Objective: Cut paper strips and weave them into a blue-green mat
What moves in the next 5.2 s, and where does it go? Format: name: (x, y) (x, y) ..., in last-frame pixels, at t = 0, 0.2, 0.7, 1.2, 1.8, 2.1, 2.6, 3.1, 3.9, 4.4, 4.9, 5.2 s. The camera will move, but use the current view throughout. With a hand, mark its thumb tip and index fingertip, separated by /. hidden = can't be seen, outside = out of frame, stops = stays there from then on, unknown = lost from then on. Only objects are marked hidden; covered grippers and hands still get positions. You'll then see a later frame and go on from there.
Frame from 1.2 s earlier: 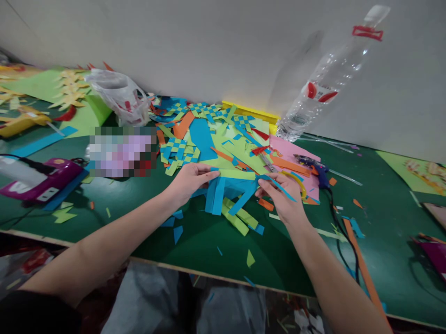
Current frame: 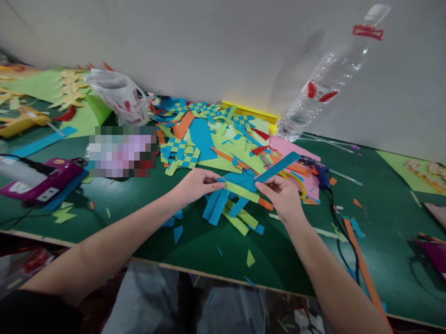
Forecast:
blue-green woven paper mat: (233, 195) (233, 198) (232, 204) (232, 206) (228, 211) (225, 213) (226, 206) (228, 204) (227, 205) (226, 210) stops
left hand: (228, 186)/(226, 186) (229, 191)/(228, 190) (231, 196)/(230, 195) (231, 198)/(230, 196) (231, 200)/(231, 202) (231, 199)/(231, 198) (230, 191)/(229, 189) (230, 189)/(227, 187) (230, 188)/(228, 186) (232, 193)/(231, 191) (233, 199)/(217, 201) (232, 201)/(209, 197)
right hand: (255, 184)/(262, 188) (253, 186)/(259, 188) (250, 189)/(253, 188) (243, 196)/(252, 196) (239, 204)/(249, 204) (240, 205)/(241, 200) (251, 185)/(248, 183) (244, 196)/(240, 184) (245, 196)/(239, 189) (242, 198)/(241, 197) (241, 200)/(244, 198) (240, 200)/(241, 194)

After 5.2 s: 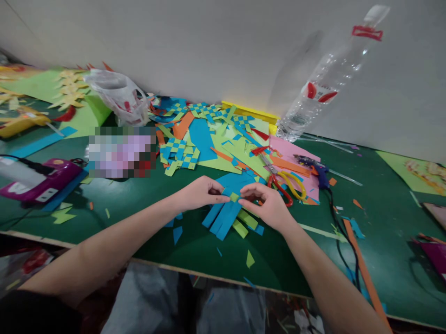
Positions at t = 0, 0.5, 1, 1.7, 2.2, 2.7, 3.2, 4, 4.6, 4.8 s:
blue-green woven paper mat: (226, 211) (225, 214) (227, 212) (231, 209) (241, 226) (238, 203) (241, 210) (243, 213) stops
light green paper strip: hidden hidden hidden hidden (229, 214) (227, 207) (225, 199) (225, 176) (210, 186) (207, 189)
left hand: (231, 202)/(209, 197) (233, 203)/(211, 201) (234, 204)/(217, 205) (226, 187)/(225, 187) (229, 218)/(236, 205) (221, 208)/(231, 199) (229, 199)/(230, 201) (212, 161)/(209, 171) (212, 161)/(211, 173) (217, 169)/(215, 174)
right hand: (240, 201)/(241, 194) (238, 202)/(238, 201) (242, 198)/(242, 199) (246, 200)/(246, 200) (255, 208)/(253, 206) (254, 193)/(254, 195) (260, 197)/(258, 197) stops

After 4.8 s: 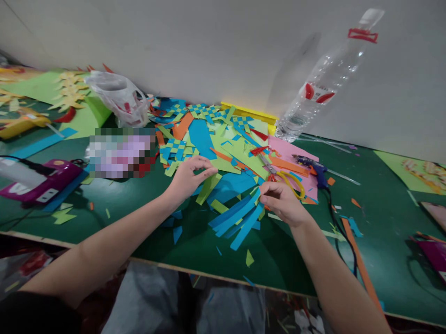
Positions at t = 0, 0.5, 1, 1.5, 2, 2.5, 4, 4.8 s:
blue-green woven paper mat: (241, 214) (241, 213) (243, 204) (241, 197) (241, 197) (245, 196) (237, 213) (233, 213)
light green paper strip: (207, 188) (213, 185) (238, 174) (234, 183) (233, 184) (231, 185) (241, 202) (240, 200)
left hand: (216, 169)/(214, 174) (217, 171)/(216, 176) (212, 172)/(214, 177) (221, 175)/(219, 183) (223, 177)/(219, 185) (222, 175)/(224, 184) (233, 197)/(225, 203) (232, 196)/(221, 204)
right hand: (258, 199)/(258, 198) (258, 198)/(258, 198) (257, 195)/(256, 195) (250, 188)/(254, 192) (250, 188)/(253, 191) (255, 186)/(254, 186) (242, 202)/(244, 200) (241, 196)/(248, 197)

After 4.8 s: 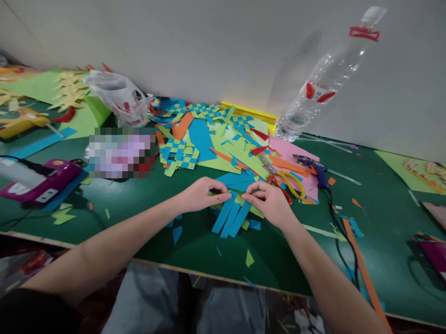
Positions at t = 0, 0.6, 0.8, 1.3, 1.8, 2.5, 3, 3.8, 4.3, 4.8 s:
blue-green woven paper mat: (233, 213) (232, 206) (233, 207) (234, 209) (234, 213) (232, 216) (233, 215) (231, 222) stops
light green paper strip: (240, 200) (237, 191) (237, 191) (238, 192) (238, 195) (237, 199) (237, 199) (235, 205) stops
left hand: (232, 196)/(221, 204) (229, 189)/(219, 197) (229, 188)/(220, 197) (230, 188)/(221, 198) (232, 193)/(221, 201) (231, 196)/(220, 203) (232, 196)/(221, 204) (233, 202)/(235, 198) stops
right hand: (241, 196)/(248, 197) (247, 193)/(250, 195) (247, 193)/(249, 194) (246, 196)/(249, 193) (244, 198)/(248, 195) (243, 199)/(240, 195) (244, 201)/(245, 206) (241, 207)/(242, 210) stops

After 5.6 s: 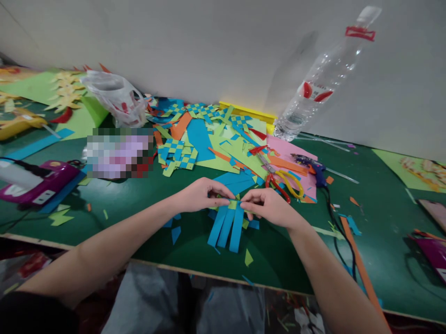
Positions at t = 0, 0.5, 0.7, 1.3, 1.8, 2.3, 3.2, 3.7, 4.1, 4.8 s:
blue-green woven paper mat: (229, 222) (229, 222) (228, 221) (229, 220) (233, 211) (234, 207) (239, 205) stops
light green paper strip: (233, 204) (232, 204) (232, 204) (234, 202) (219, 190) (232, 186) stops
light green paper strip: hidden hidden hidden hidden hidden (219, 204) (220, 208) (220, 208) (216, 206) (215, 165)
left hand: (231, 204)/(234, 201) (232, 204)/(234, 200) (231, 204)/(233, 200) (230, 201)/(232, 198) (222, 174)/(231, 185) (222, 187)/(226, 183) (218, 208)/(220, 208) (222, 215)/(223, 210) (218, 213)/(213, 213) (210, 172)/(201, 175)
right hand: (239, 208)/(241, 209) (239, 208)/(240, 207) (239, 208)/(241, 208) (238, 203)/(237, 203) (242, 197)/(244, 199) (246, 193)/(246, 196) (249, 190)/(252, 192) stops

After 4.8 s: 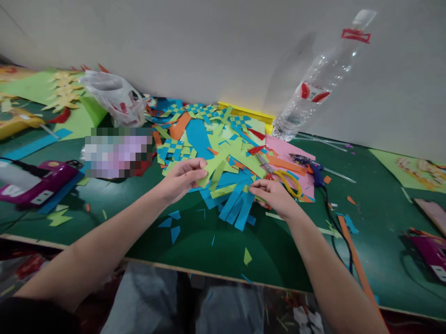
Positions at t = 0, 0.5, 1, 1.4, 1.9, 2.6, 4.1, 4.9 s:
blue-green woven paper mat: (238, 204) (237, 204) (237, 204) (237, 204) (237, 202) (237, 204) (234, 213) (235, 213)
light green paper strip: (224, 191) (224, 191) (222, 189) (226, 180) (227, 183) (233, 188) (242, 201) (242, 202)
light green paper strip: (214, 165) (179, 148) (180, 154) stops
left hand: (209, 172)/(200, 175) (200, 153)/(191, 140) (219, 196)/(222, 186) (214, 184)/(218, 174) (216, 182)/(217, 173) (224, 201)/(228, 190) (228, 216)/(236, 192) (229, 215)/(236, 194)
right hand: (248, 188)/(250, 192) (247, 189)/(249, 192) (247, 189)/(249, 191) (248, 189)/(249, 191) (249, 189)/(251, 191) (248, 189)/(248, 190) (236, 206)/(232, 192) (239, 208)/(236, 192)

